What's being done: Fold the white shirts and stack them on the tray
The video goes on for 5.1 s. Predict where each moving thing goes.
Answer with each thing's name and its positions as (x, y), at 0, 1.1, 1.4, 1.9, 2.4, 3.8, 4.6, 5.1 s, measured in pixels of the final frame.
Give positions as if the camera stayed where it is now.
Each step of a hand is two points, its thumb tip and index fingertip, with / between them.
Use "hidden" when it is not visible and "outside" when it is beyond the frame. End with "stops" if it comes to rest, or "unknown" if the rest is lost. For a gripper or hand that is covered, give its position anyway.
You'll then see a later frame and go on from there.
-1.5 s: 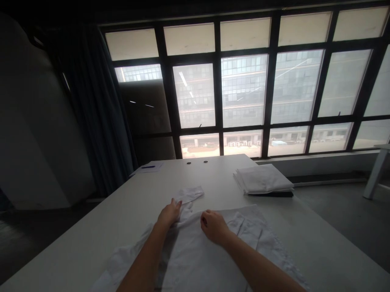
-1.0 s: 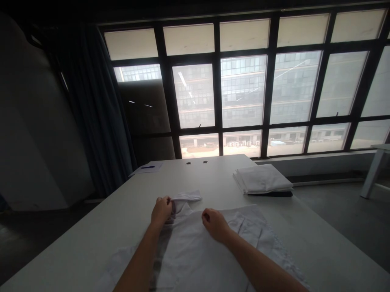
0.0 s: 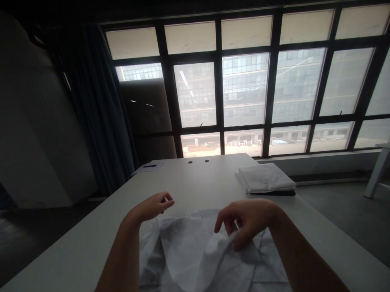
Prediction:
white shirt: (201, 253) (198, 251) (198, 253) (198, 254) (206, 265) (200, 252) (200, 248) (195, 244)
left hand: (174, 204)/(171, 204) (165, 213)/(164, 208) (162, 212)/(160, 211) (159, 217)/(157, 216) (159, 217)/(158, 218) (194, 207)/(194, 210) (186, 217)/(181, 220) (157, 214)/(156, 220)
right hand: (230, 235)/(218, 227) (194, 211)/(191, 207) (197, 210)/(192, 206) (198, 210)/(192, 209) (178, 268)/(186, 254) (203, 213)/(198, 206) (204, 221)/(199, 217) (234, 242)/(232, 222)

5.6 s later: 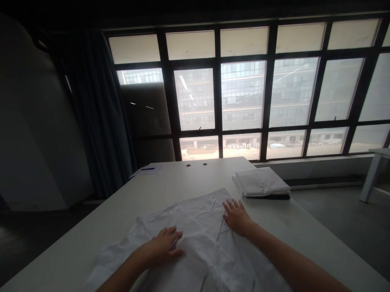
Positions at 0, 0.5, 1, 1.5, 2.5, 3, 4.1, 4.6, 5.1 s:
white shirt: (192, 243) (192, 243) (192, 233) (189, 235) (185, 237) (188, 246) (187, 245) (182, 245) (182, 238)
left hand: (180, 251)/(182, 232) (179, 252)/(180, 228) (206, 278)/(204, 228) (216, 264)/(215, 259) (217, 276)/(217, 237) (157, 241)/(153, 225) unknown
right hand: (225, 216)/(222, 206) (229, 254)/(232, 257) (229, 244)/(234, 249) (238, 241)/(237, 234) (223, 278)/(214, 245) (226, 286)/(216, 248) outside/(211, 283) (258, 279)/(241, 260) (247, 227)/(249, 231)

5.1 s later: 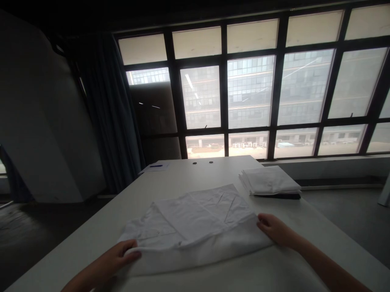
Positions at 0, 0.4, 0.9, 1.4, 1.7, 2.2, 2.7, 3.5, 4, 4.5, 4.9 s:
left hand: (140, 251)/(134, 257) (143, 243)/(137, 252) (127, 257)/(124, 258) (180, 234)/(177, 240) (180, 236)/(174, 245) (183, 230)/(178, 239) (185, 227)/(182, 233) (181, 226)/(181, 232) (190, 229)/(192, 226) (200, 253)/(206, 233) (146, 260)/(153, 242)
right hand: (257, 223)/(259, 228) (258, 221)/(259, 224) (258, 220)/(260, 225) (257, 221)/(260, 226) (258, 221)/(260, 225) (257, 220)/(261, 228) (257, 221)/(261, 228) (258, 220)/(261, 227) (255, 222)/(253, 220) (240, 245)/(232, 226) (243, 248)/(236, 226)

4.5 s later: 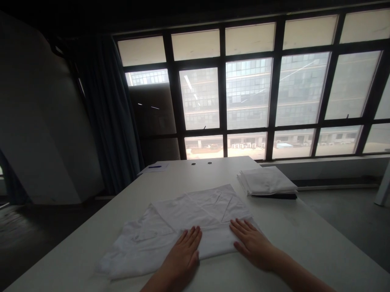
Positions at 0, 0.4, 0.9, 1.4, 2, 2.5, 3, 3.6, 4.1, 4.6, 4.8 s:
white shirt: (190, 227) (191, 231) (189, 231) (190, 230) (189, 225) (190, 232) (202, 250) (203, 251) (204, 251) (205, 257) (204, 251)
left hand: (197, 252)/(204, 232) (144, 260)/(151, 242) (132, 255)/(127, 265) (120, 262)/(127, 259) (200, 247)/(201, 226) (158, 256)/(157, 236) (140, 264)/(144, 257) (153, 229)/(152, 230) (148, 226)/(145, 230) (145, 250)/(150, 248) (146, 242)/(153, 237)
right hand: (236, 244)/(229, 225) (239, 247)/(232, 226) (238, 252)/(232, 226) (240, 238)/(236, 222) (208, 244)/(206, 225) (241, 236)/(239, 219) (258, 245)/(263, 250) (243, 209)/(242, 207) (253, 203)/(250, 203) (264, 234)/(260, 235) (259, 224)/(255, 225)

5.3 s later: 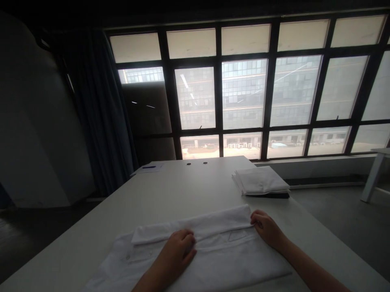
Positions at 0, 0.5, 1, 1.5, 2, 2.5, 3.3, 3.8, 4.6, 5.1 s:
white shirt: (200, 253) (200, 254) (199, 255) (199, 256) (199, 258) (199, 257) (206, 261) (202, 264) (197, 258) (195, 257)
left hand: (193, 251)/(196, 244) (195, 250)/(194, 252) (195, 249)/(193, 250) (193, 247)/(194, 245) (191, 243)/(194, 244) (190, 247)/(199, 237) (195, 263)/(195, 237) (134, 268)/(133, 250) (159, 249)/(156, 231) (137, 251)/(137, 237)
right hand: (258, 225)/(254, 226) (255, 231)/(251, 234) (249, 232)/(252, 236) (255, 224)/(255, 225) (254, 221)/(252, 219) (227, 248)/(223, 226) (222, 250)/(221, 228) (261, 233)/(260, 218) (229, 244)/(227, 225) (247, 233)/(243, 217)

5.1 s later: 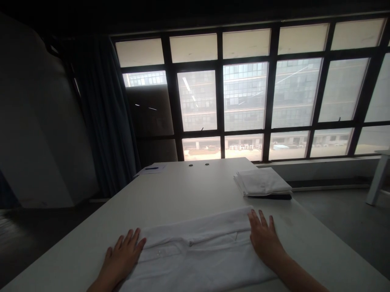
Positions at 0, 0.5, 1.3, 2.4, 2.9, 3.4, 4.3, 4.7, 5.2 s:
white shirt: (198, 255) (194, 257) (219, 247) (226, 245) (225, 247) (223, 243) (224, 245) (224, 246) (224, 248)
left hand: (141, 249)/(141, 236) (130, 245)/(120, 254) (169, 217)/(169, 204) unknown
right hand: (249, 233)/(245, 217) (203, 274)/(199, 238) (188, 230)/(189, 222) (189, 286)/(196, 274) outside/(203, 291) (203, 291)/outside (188, 214)/(188, 215) (193, 217)/(195, 217) (194, 219)/(197, 216)

